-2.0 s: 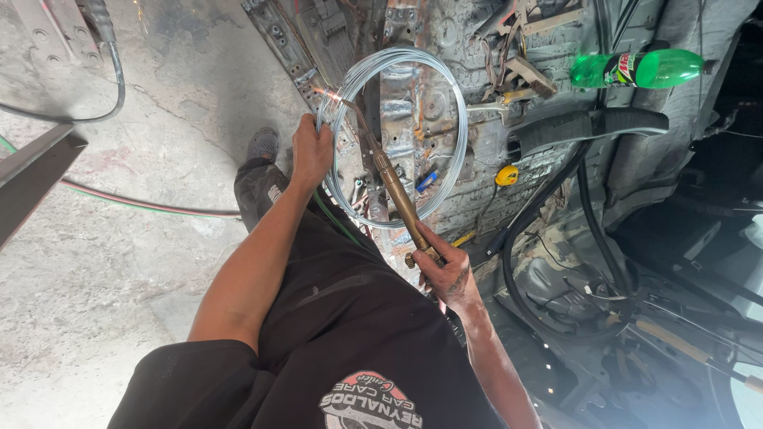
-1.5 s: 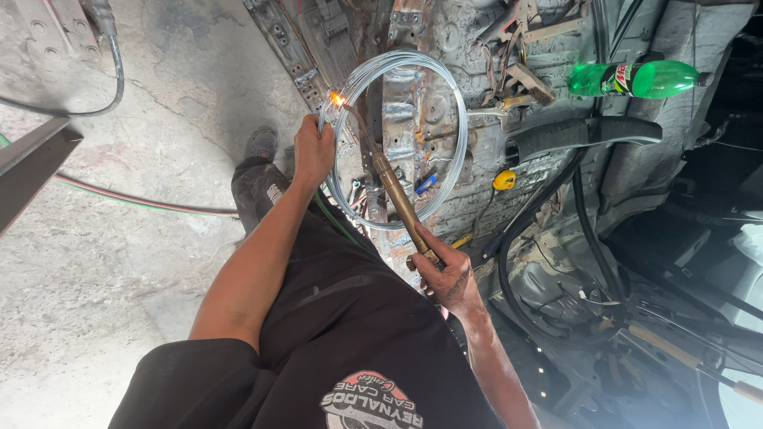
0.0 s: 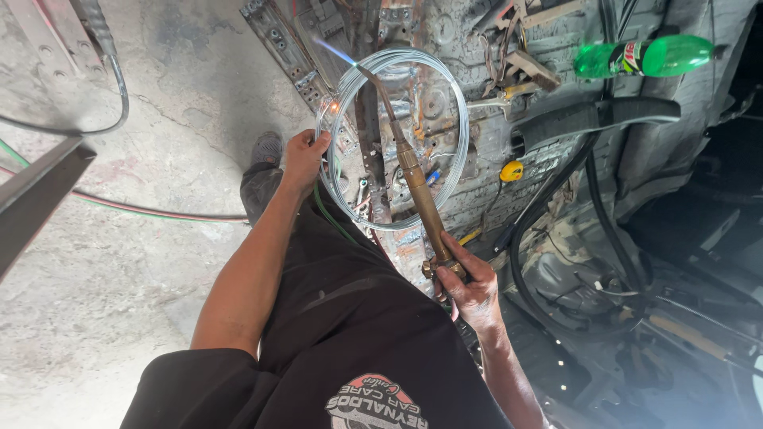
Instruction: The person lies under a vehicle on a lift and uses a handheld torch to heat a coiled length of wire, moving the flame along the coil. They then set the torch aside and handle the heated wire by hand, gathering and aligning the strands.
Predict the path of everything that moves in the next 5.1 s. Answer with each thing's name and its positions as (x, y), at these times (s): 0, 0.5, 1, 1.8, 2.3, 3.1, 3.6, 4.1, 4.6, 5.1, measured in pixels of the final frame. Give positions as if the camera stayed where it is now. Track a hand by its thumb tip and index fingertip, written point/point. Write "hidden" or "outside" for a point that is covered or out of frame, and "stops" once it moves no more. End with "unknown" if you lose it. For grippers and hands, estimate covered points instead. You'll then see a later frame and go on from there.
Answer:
coil of silver wire: (393, 139) (394, 154) (411, 155) (411, 154) (405, 153) (374, 137) (383, 141) (390, 136) stops
brass gas torch: (418, 191) (432, 208) (447, 216) (452, 223) (428, 225) (405, 230) (419, 218) (444, 227) (408, 226) (400, 219)
left hand: (332, 123)/(336, 130) (318, 145)/(320, 154) (341, 152)/(341, 166) (340, 167)/(335, 172) (337, 171)/(329, 166) (302, 147)/(293, 144) (313, 149)/(306, 151) (319, 149)/(314, 150) stops
right hand: (438, 270)/(444, 233) (443, 294)/(453, 260) (454, 301)/(465, 267) (453, 305)/(467, 275) (430, 305)/(440, 274) (419, 287)/(416, 258) (426, 285)/(428, 255) (443, 294)/(452, 264) (418, 276)/(412, 243) (415, 267)/(408, 235)

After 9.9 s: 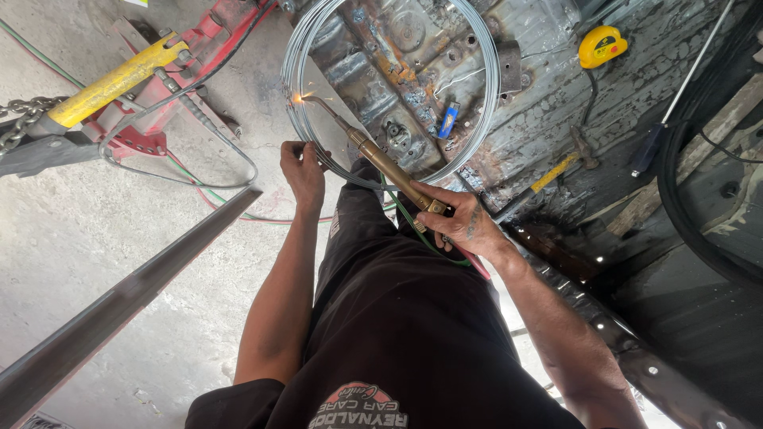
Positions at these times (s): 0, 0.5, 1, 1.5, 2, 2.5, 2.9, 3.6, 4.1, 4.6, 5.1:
brass gas torch: (386, 166) (386, 166) (391, 166) (395, 167) (397, 166) (489, 163) (440, 168) (389, 170) stops
left hand: (310, 138)/(309, 141) (309, 137)/(307, 142) (316, 139)/(309, 142) (323, 144)/(309, 151) (315, 164)/(314, 153) (317, 141)/(302, 136) stops
right hand: (419, 220)/(413, 185) (419, 220)/(413, 184) (426, 223)/(420, 187) (429, 228)/(423, 191) (436, 229)/(430, 192) (497, 237)/(508, 199) (472, 241)/(474, 204) (425, 224)/(418, 189) stops

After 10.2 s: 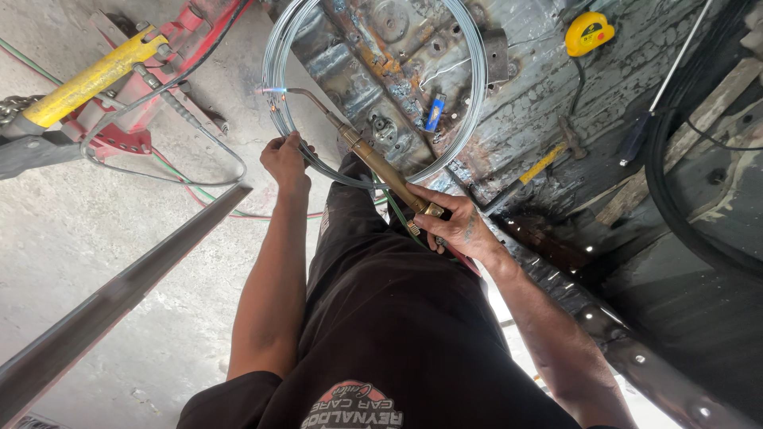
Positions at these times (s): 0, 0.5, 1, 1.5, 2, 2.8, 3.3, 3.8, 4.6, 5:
coil of silver wire: (376, 81) (381, 83) (384, 82) (395, 78) (396, 78) (395, 78) (396, 77) (396, 76) (387, 79) (384, 78)
brass gas torch: (377, 164) (381, 167) (389, 168) (404, 164) (403, 166) (405, 166) (404, 165) (406, 164) (396, 166) (388, 166)
left hand: (294, 126)/(293, 133) (301, 130)/(302, 136) (309, 130)/(313, 134) (317, 126)/(324, 133) (320, 130)/(325, 135) (319, 128)/(326, 134) (319, 128)/(326, 134) (321, 129)/(327, 133) (309, 132)/(313, 140) (303, 129)/(309, 134)
right hand: (416, 221)/(410, 187) (419, 222)/(412, 188) (430, 225)/(423, 189) (443, 222)/(437, 187) (442, 226)/(437, 190) (445, 225)/(439, 189) (444, 225)/(438, 189) (449, 227)/(442, 189) (437, 226)/(430, 190) (427, 223)/(420, 187)

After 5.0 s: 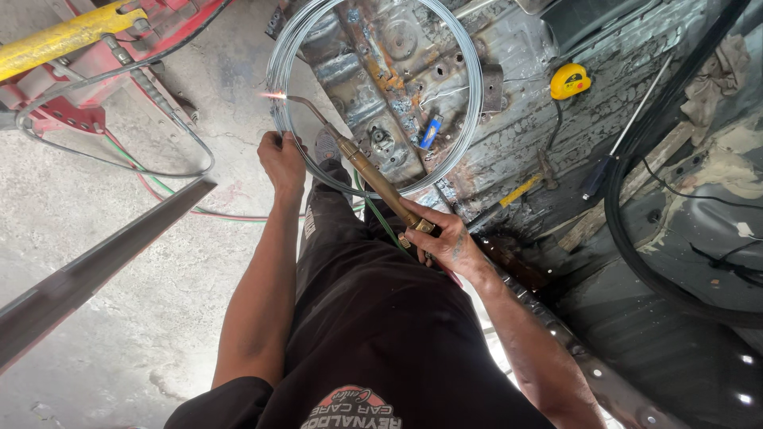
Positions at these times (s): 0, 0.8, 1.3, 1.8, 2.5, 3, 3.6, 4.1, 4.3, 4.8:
coil of silver wire: (374, 91) (376, 91) (376, 91) (377, 94) (375, 94) (374, 93) (392, 90) (405, 91) (408, 89) (420, 86)
brass gas torch: (373, 176) (374, 176) (369, 175) (371, 176) (388, 182) (391, 180) (409, 185) (430, 180) (435, 181) (439, 183)
left hand: (287, 128)/(292, 134) (285, 134)/(275, 134) (298, 144)/(273, 133) (297, 147)/(270, 137) (304, 140)/(299, 145) (292, 129)/(299, 142) (312, 119)/(321, 125) (333, 125)/(340, 126) (341, 120)/(346, 125) (345, 128)/(342, 133)
right hand: (406, 235)/(402, 200) (406, 234)/(402, 199) (399, 230)/(395, 195) (401, 233)/(397, 198) (418, 244)/(415, 209) (428, 249)/(423, 213) (448, 252)/(443, 213) (472, 255)/(466, 213) (475, 257)/(471, 215) (474, 260)/(473, 219)

